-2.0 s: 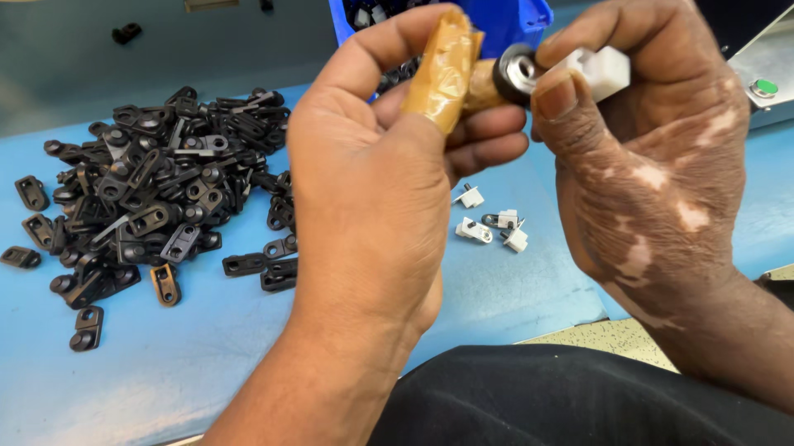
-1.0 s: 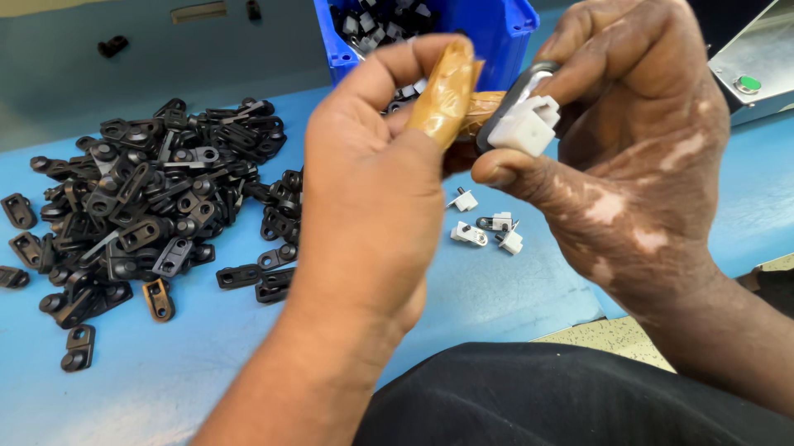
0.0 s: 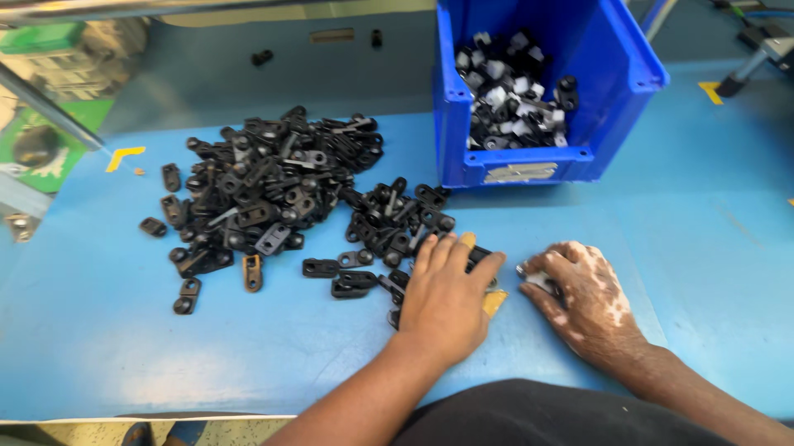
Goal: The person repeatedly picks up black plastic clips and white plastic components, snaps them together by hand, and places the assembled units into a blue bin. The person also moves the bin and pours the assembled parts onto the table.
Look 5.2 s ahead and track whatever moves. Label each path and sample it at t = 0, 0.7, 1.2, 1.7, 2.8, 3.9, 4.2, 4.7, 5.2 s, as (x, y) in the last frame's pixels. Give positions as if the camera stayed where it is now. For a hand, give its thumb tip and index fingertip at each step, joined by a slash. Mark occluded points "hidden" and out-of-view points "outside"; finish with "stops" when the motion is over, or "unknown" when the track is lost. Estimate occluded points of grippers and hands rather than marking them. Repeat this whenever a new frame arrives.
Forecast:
blue plastic bin: (533, 87) (533, 87) (550, 108) (660, 150) outside outside outside outside outside
bunch of white plastic components: (541, 280) (735, 225) (735, 225) hidden hidden hidden hidden hidden hidden
left hand: (486, 296)/(499, 251) (492, 291)/(496, 254) (494, 290)/(489, 252) (465, 24)/(480, 48) outside/(744, 421) outside outside outside outside
right hand: (527, 292)/(530, 271) (614, 193)/(637, 187) (595, 148)/(572, 161) (760, 209)/(734, 210) (752, 261)/(733, 261) (722, 341)/(699, 337) (567, 419)/(551, 399) (280, 438)/(303, 394) (107, 388)/(146, 372)

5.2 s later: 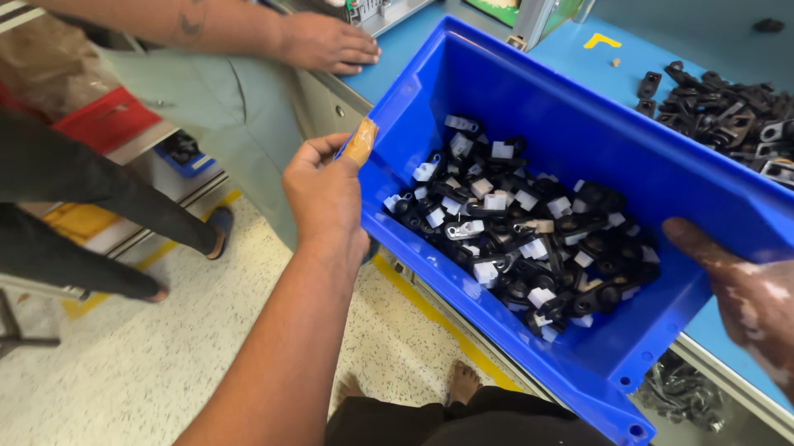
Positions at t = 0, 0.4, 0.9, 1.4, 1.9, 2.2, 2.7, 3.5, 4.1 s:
blue plastic bin: (546, 223) (390, 180) (287, 159) (274, 161) (230, 139) (179, 129) outside (285, 2) outside
left hand: (362, 145)/(351, 139) (233, 38)/(256, 38) (195, 46)/(248, 57) (198, 203)/(227, 218) (105, 152)/(173, 167) (61, 82)/(143, 102) outside outside outside
right hand: (670, 252)/(674, 259) (516, 244)/(541, 257) (341, 267)/(377, 281) (230, 259)/(276, 288) (209, 264)/(261, 274) (194, 203)/(239, 225) outside/(205, 36) (321, 120)/(359, 126) (343, 161)/(397, 120)

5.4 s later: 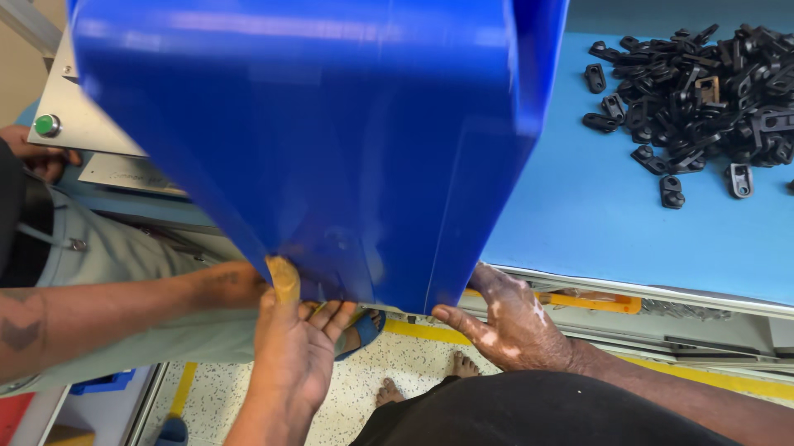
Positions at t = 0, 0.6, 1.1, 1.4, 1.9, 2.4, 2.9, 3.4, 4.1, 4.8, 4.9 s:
blue plastic bin: (335, 142) (371, 109) (374, 109) (364, 106) (351, 99) (353, 107) (351, 96) (357, 107) (383, 123) (385, 85) (385, 90)
left hand: (284, 263)/(300, 278) (310, 218)/(311, 228) (309, 205)/(307, 226) (295, 212)/(291, 232) (283, 211)/(275, 222) (283, 225)/(274, 239) (283, 228)/(275, 231) (288, 242)/(282, 245) (247, 259)/(287, 257) (234, 218)/(295, 191) (227, 213)/(297, 186)
right hand: (439, 313)/(447, 268) (457, 244)/(460, 212) (452, 239)/(455, 210) (442, 242)/(441, 212) (426, 256)/(430, 224) (444, 273)/(443, 230) (441, 275)/(442, 232) (438, 287)/(440, 239) (457, 277)/(463, 257) (478, 226)/(471, 231) (471, 224)/(465, 229)

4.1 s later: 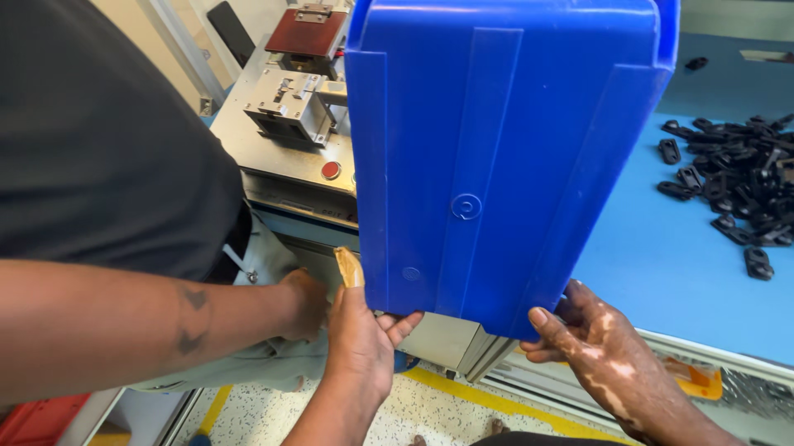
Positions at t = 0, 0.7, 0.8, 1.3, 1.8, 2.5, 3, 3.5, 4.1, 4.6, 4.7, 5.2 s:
blue plastic bin: (484, 167) (493, 136) (493, 140) (510, 147) (505, 147) (509, 140) (518, 112) (511, 62) (516, 29) (517, 35) (517, 36) (522, 43)
left hand: (355, 267)/(382, 273) (345, 232)/(396, 217) (339, 227)/(400, 212) (384, 209)/(414, 195) (386, 200)/(418, 189) (387, 202)/(420, 188) (378, 169)/(413, 158) (379, 147)/(412, 144) (381, 106)/(431, 104) (389, 83)/(440, 84) (389, 78)/(444, 80) (456, 152)/(419, 138)
right hand: (538, 314)/(539, 299) (565, 266)/(552, 273) (560, 262)/(548, 269) (559, 230)/(537, 242) (558, 213)/(537, 227) (547, 188)/(529, 203) (548, 163)/(528, 177) (542, 111)/(523, 128) (539, 115)/(519, 129) (577, 70)/(544, 91) (575, 58)/(541, 87) (546, 58)/(532, 65)

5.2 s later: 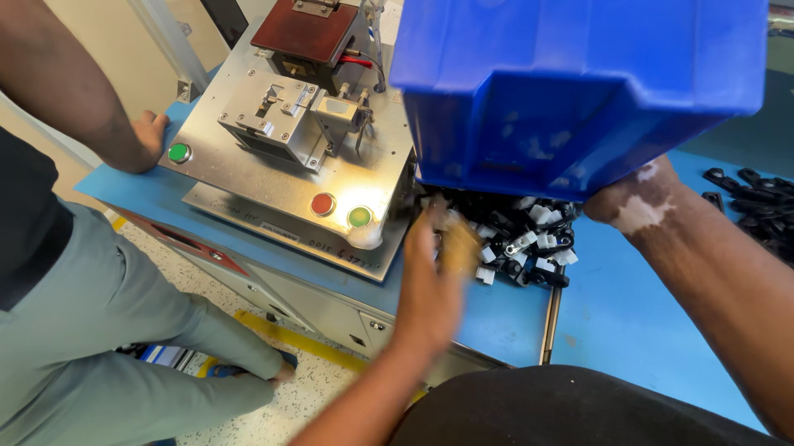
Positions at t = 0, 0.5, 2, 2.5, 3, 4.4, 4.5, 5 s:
blue plastic bin: (571, 87) (585, 81) (629, 175) outside hidden outside outside outside
left hand: (486, 247)/(433, 195) (512, 345)/(497, 252) (328, 250)/(388, 214) outside unknown
right hand: (598, 109)/(578, 115) (602, 102)/(572, 106) outside unknown

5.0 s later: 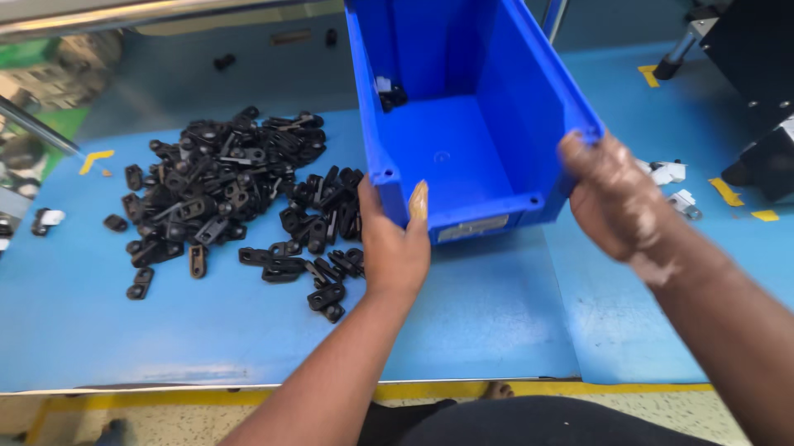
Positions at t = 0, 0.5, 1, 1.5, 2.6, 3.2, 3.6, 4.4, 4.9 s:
blue plastic bin: (465, 124) (432, 83) (392, 68) (398, 74) stops
bunch of white plastic components: (669, 186) (669, 186) (669, 186) (635, 177) (457, 263) (482, 265) (483, 260) (487, 262) (513, 255)
small heap of black plastic clips: (323, 235) (348, 239) (327, 262) (312, 252) (327, 264) (327, 264) (334, 261) (333, 261) (285, 252)
left hand: (425, 192)/(381, 172) (374, 194)/(367, 158) (357, 214)/(357, 185) (403, 274)/(404, 205) (307, 192)/(304, 169) (264, 218)/(273, 202) (308, 238)/(290, 216) (336, 194)/(330, 185) (192, 291)/(199, 276)
right hand: (559, 146)/(534, 102) (503, 108)/(529, 72) (450, 99)/(480, 82) (590, 191)/(626, 151) (435, 257)/(441, 240) (450, 253)/(462, 239) (451, 252)/(466, 237) (453, 251)/(469, 237) (477, 245)/(494, 230)

